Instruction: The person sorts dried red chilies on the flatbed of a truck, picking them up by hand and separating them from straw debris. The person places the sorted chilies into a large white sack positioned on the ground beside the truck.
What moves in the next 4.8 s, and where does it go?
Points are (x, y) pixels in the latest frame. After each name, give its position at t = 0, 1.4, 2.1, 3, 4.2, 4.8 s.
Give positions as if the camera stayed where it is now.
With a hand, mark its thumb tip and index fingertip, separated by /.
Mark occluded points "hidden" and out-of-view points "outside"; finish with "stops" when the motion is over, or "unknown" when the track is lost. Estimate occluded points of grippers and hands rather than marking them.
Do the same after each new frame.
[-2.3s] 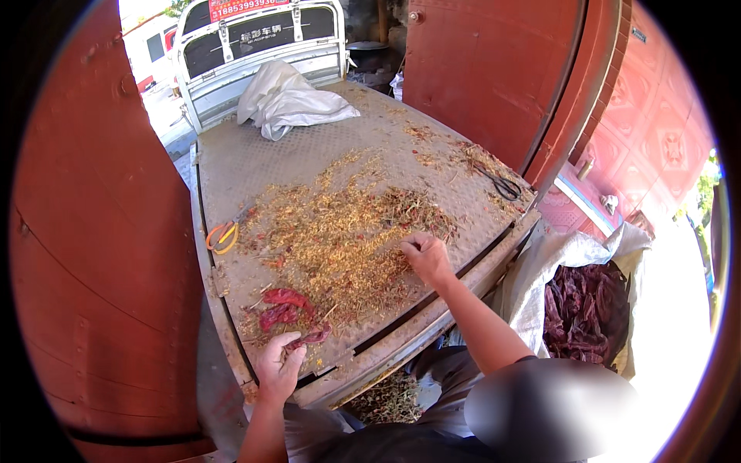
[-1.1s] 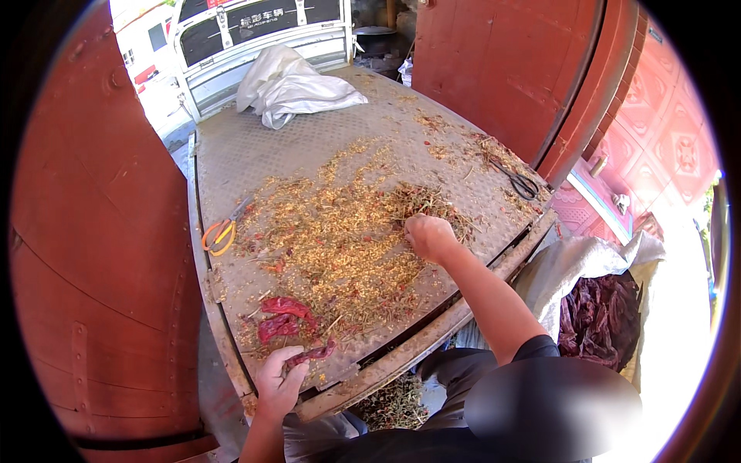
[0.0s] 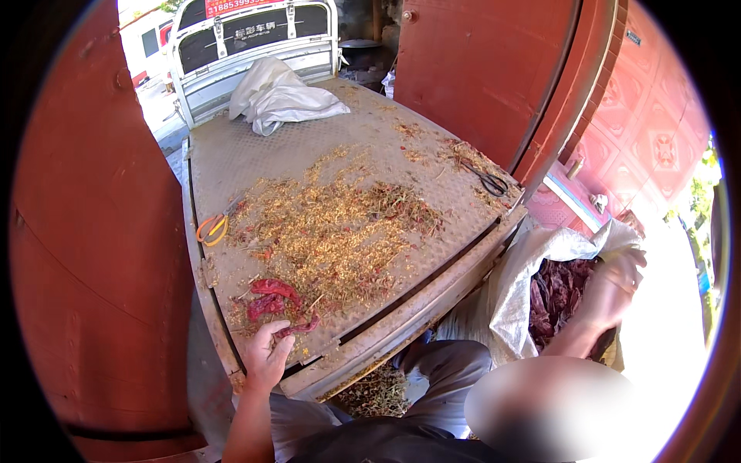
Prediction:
right hand: (630, 262)/(632, 262) (387, 227)/(388, 227) (387, 226)/(390, 227) (393, 268)/(396, 282) (388, 242)/(389, 241) (387, 241)/(390, 242)

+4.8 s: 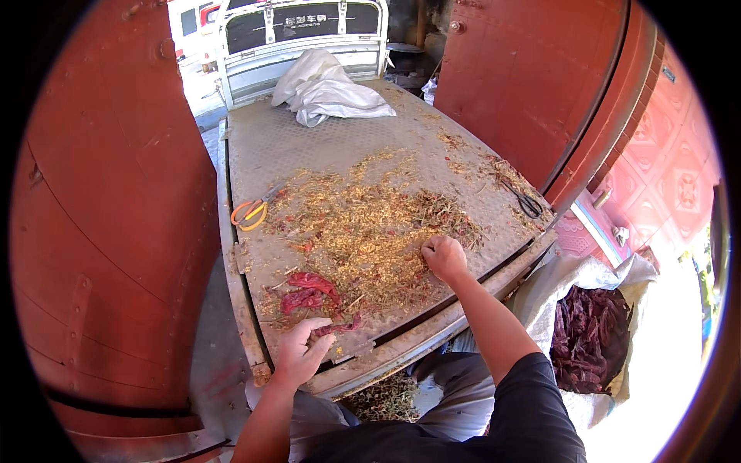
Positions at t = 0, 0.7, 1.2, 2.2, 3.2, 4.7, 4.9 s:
right hand: (425, 249)/(427, 250) (425, 250)/(425, 250) (425, 247)/(426, 249) (440, 240)/(439, 247) (427, 253)/(427, 255) (387, 293)/(383, 271) (430, 274)/(429, 261)

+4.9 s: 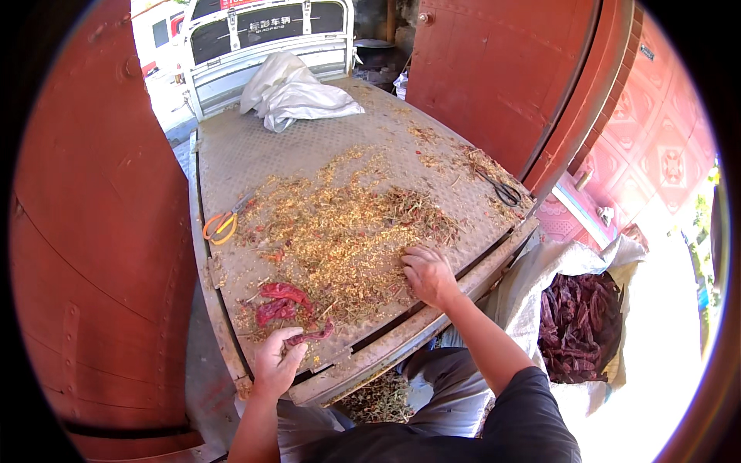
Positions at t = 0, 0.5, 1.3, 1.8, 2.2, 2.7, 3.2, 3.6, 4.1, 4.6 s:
right hand: (406, 273)/(404, 260) (393, 276)/(387, 266) (389, 246)/(384, 233) (329, 283)/(322, 270) (401, 245)/(399, 240) (387, 227)/(386, 227) (382, 225)/(388, 227) (404, 229)/(400, 239) (379, 284)/(380, 294) (460, 300)/(462, 310)

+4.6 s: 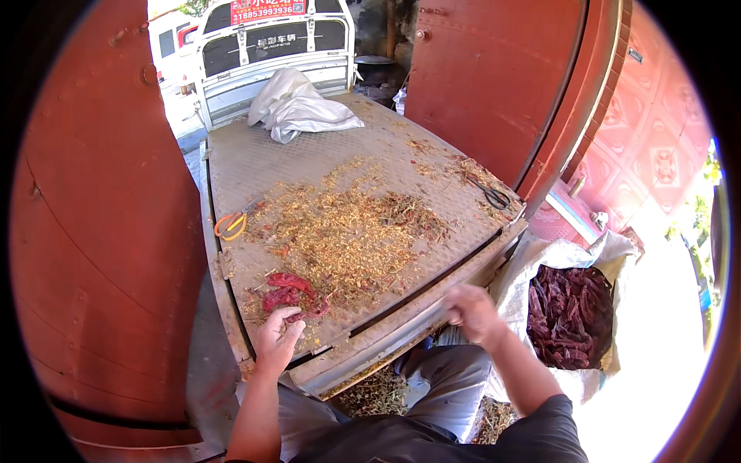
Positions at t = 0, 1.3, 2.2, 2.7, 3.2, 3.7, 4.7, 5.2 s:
thin dried red chili: (308, 315) (312, 324) (320, 315) (316, 278) (304, 294) (561, 270) hidden hidden
left hand: (300, 324)/(297, 313) (294, 325)/(296, 321) (303, 333)/(295, 310) (235, 322)/(254, 292) (275, 284)/(289, 272) (270, 298)/(301, 283) (173, 280)/(184, 256) (148, 406)/(142, 393)
right hand: (451, 290)/(453, 299) (321, 330)/(326, 324) (337, 315)/(336, 315) (333, 294)/(332, 286) (331, 291)/(325, 279) (554, 295)/(558, 285) (188, 250)/(176, 254) (306, 282)/(300, 281)

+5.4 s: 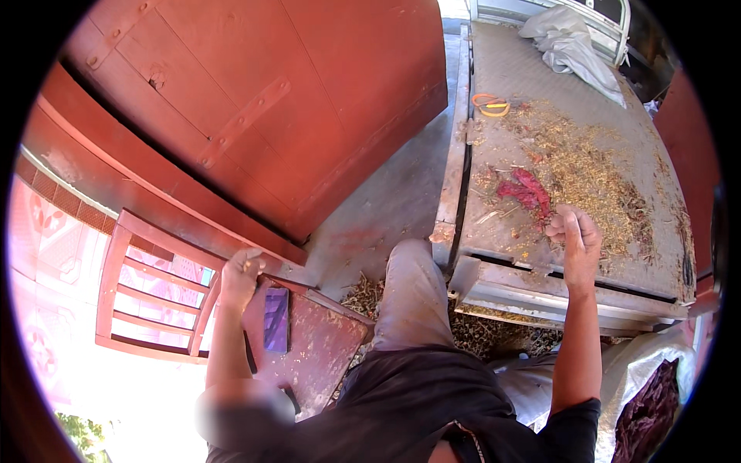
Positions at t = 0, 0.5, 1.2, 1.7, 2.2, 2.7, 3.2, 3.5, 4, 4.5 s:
left hand: (262, 262)/(259, 253) (291, 321)/(263, 293) (286, 320)/(260, 295) (347, 284)/(333, 259) (439, 265)/(439, 240) (522, 236)/(512, 234) (529, 233)/(521, 232) (528, 231)/(523, 231) (525, 227)/(529, 225) (527, 237)/(526, 234)
right hand: (568, 214)/(558, 210) (564, 235)/(554, 233) (559, 237)/(551, 234) (559, 237)/(551, 234) (560, 237)/(553, 234) (561, 234)/(554, 232) (561, 234)/(555, 231) (563, 233)/(557, 231) (565, 233)/(559, 230) (560, 238)/(554, 236)

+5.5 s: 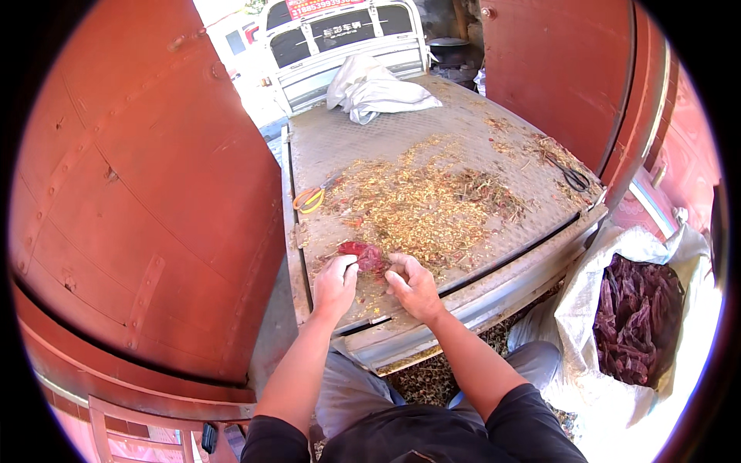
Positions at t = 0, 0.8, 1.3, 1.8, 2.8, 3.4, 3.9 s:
wide wrinkled dried red chili: (370, 259) (385, 277) (391, 276) (390, 279) (393, 280) (369, 273) (384, 283)
left hand: (356, 268)/(354, 261) (377, 289)/(373, 271) (383, 291)/(378, 284) (396, 294)/(384, 265) (390, 295)/(389, 285) (371, 283)/(371, 282) (368, 282)/(367, 271)
right hand: (388, 276)/(389, 262) (388, 280)/(391, 266) (406, 276)/(404, 258) (409, 272)/(405, 260) (412, 261)/(404, 270) (378, 286)/(378, 277) (396, 287)/(395, 276)

